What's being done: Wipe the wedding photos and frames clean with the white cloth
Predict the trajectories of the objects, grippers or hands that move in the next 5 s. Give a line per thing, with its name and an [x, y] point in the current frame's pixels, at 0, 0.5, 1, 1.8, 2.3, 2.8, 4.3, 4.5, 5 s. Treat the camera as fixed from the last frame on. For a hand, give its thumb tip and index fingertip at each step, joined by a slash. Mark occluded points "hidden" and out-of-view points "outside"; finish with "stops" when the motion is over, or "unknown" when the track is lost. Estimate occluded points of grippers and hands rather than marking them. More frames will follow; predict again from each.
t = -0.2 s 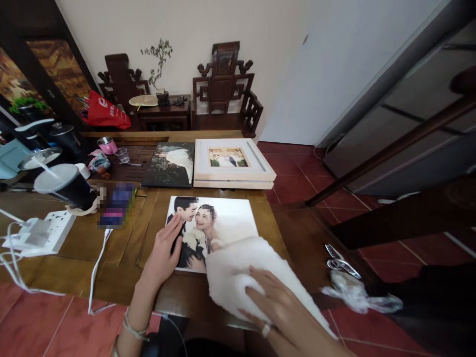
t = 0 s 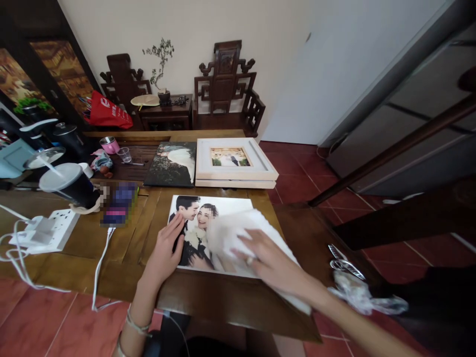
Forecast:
white fluffy cloth: [251, 249] [242, 249] [230, 213] [227, 214] [227, 250] [196, 203] [233, 268] [234, 249] [202, 232]
left hand: [182, 237]/[188, 219] [182, 237]/[188, 218] [182, 236]/[188, 218] [182, 236]/[186, 217] [180, 235]/[184, 216] [181, 236]/[185, 219] [184, 235]/[186, 220] [184, 235]/[186, 220] [138, 236]/[145, 211]
right hand: [244, 250]/[234, 253] [235, 265]/[219, 257] [214, 208]/[212, 215] [209, 222]/[201, 220] [221, 267]/[210, 267] [180, 207]/[179, 210] [226, 287]/[216, 289] [228, 259]/[218, 256] [177, 277]/[183, 263]

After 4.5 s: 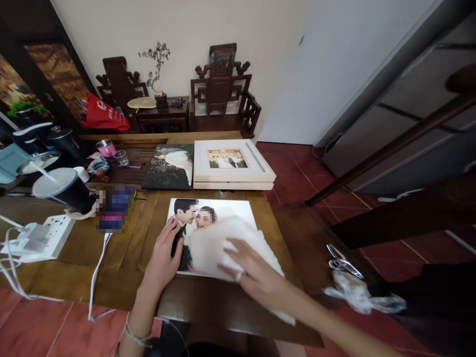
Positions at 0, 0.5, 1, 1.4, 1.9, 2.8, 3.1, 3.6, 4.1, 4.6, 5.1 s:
white fluffy cloth: [233, 254] [201, 237] [325, 199] [337, 239] [362, 243] [268, 212] [259, 236] [250, 216] [268, 275] [228, 245] [218, 214]
wedding couple photo board with white back and yellow stand: [213, 237] [211, 243] [260, 233] [243, 238] [214, 242] [214, 237] stops
left hand: [182, 240]/[185, 224] [135, 243]/[141, 217] [184, 249]/[172, 230] [175, 239]/[181, 239] [170, 225]/[173, 233] [185, 245]/[187, 223] [181, 241]/[184, 222] stops
right hand: [227, 264]/[217, 261] [176, 284]/[182, 269] [275, 253]/[289, 236] [335, 251]/[342, 235] [323, 252]/[367, 245] [267, 241]/[257, 249] [261, 266]/[241, 263] [250, 238]/[232, 228] [295, 325]/[257, 315] [218, 264]/[200, 257] [206, 232]/[194, 224]

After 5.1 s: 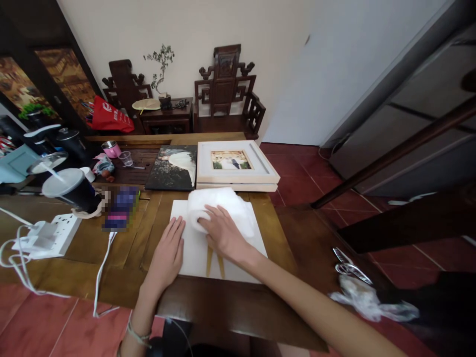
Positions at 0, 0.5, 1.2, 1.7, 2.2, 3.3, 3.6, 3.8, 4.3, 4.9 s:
white fluffy cloth: [221, 215] [224, 260] [219, 264] [198, 207] [262, 224] [260, 244] [252, 211] [267, 248] [252, 214] [256, 257]
left hand: [183, 240]/[187, 221] [181, 242]/[188, 221] [176, 235]/[177, 216] [184, 240]/[187, 223] stops
right hand: [209, 233]/[197, 225] [212, 293]/[197, 286] [220, 299]/[202, 301] [188, 216]/[178, 216] [268, 250]/[248, 245] [279, 270]/[254, 270] [250, 226]/[235, 223] [274, 275]/[248, 272] [248, 227]/[236, 225] [275, 286]/[246, 283]

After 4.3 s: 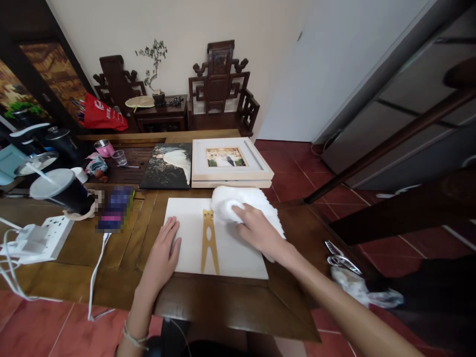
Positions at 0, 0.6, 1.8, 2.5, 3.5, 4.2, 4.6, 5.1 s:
white fluffy cloth: [247, 211] [251, 254] [225, 234] [214, 212] [203, 241] [196, 206] [253, 208] [253, 217]
left hand: [180, 239]/[182, 221] [180, 239]/[183, 221] [180, 239]/[183, 221] [179, 239]/[182, 221] [163, 230]/[167, 212] [181, 239]/[184, 222] stops
right hand: [244, 224]/[231, 223] [269, 281]/[241, 279] [212, 253]/[198, 250] [199, 227]/[190, 227] [192, 273]/[183, 273] [186, 219]/[175, 219] [257, 227]/[239, 226] [262, 237]/[247, 241]

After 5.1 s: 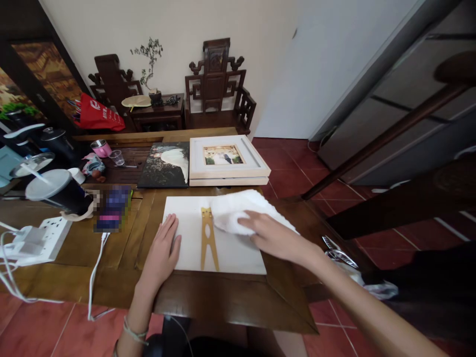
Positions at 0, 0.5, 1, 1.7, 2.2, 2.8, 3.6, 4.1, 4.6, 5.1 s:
white fluffy cloth: [250, 213] [260, 247] [243, 206] [251, 237] [240, 252] [218, 215] [209, 218] [214, 228] [210, 257] [192, 204]
left hand: [180, 237]/[181, 218] [180, 237]/[181, 217] [179, 237]/[181, 218] [179, 237]/[181, 219] [178, 236]/[181, 218] [176, 236]/[181, 218] [175, 238]/[179, 217] [176, 236]/[181, 218] [166, 229]/[169, 211] [178, 236]/[180, 218]
right hand: [259, 233]/[244, 237] [273, 279]/[244, 278] [246, 220]/[235, 224] [264, 260]/[240, 259] [234, 286]/[211, 274] [204, 236]/[193, 235] [189, 238]/[182, 231] [201, 245]/[189, 240] [204, 287]/[190, 290] [182, 210]/[175, 212]

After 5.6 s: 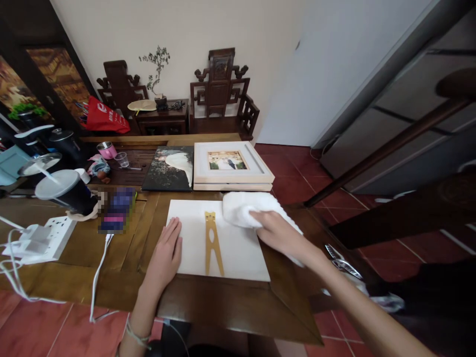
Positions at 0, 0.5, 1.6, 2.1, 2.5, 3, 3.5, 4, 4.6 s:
white fluffy cloth: [257, 214] [251, 217] [239, 222] [237, 232] [233, 247] [222, 215] [226, 281] [203, 238] [199, 214]
left hand: [181, 239]/[184, 221] [181, 239]/[185, 221] [181, 239]/[185, 220] [181, 239]/[185, 220] [181, 239]/[185, 221] [181, 239]/[185, 221] [180, 239]/[184, 221] [161, 230]/[167, 213] [182, 240]/[186, 223]
right hand: [262, 231]/[252, 234] [260, 231]/[250, 236] [235, 241]/[218, 238] [239, 248]/[221, 245] [225, 277]/[203, 267] [211, 229]/[198, 224] [209, 322]/[198, 313] [192, 266]/[180, 261] [190, 218]/[184, 221]

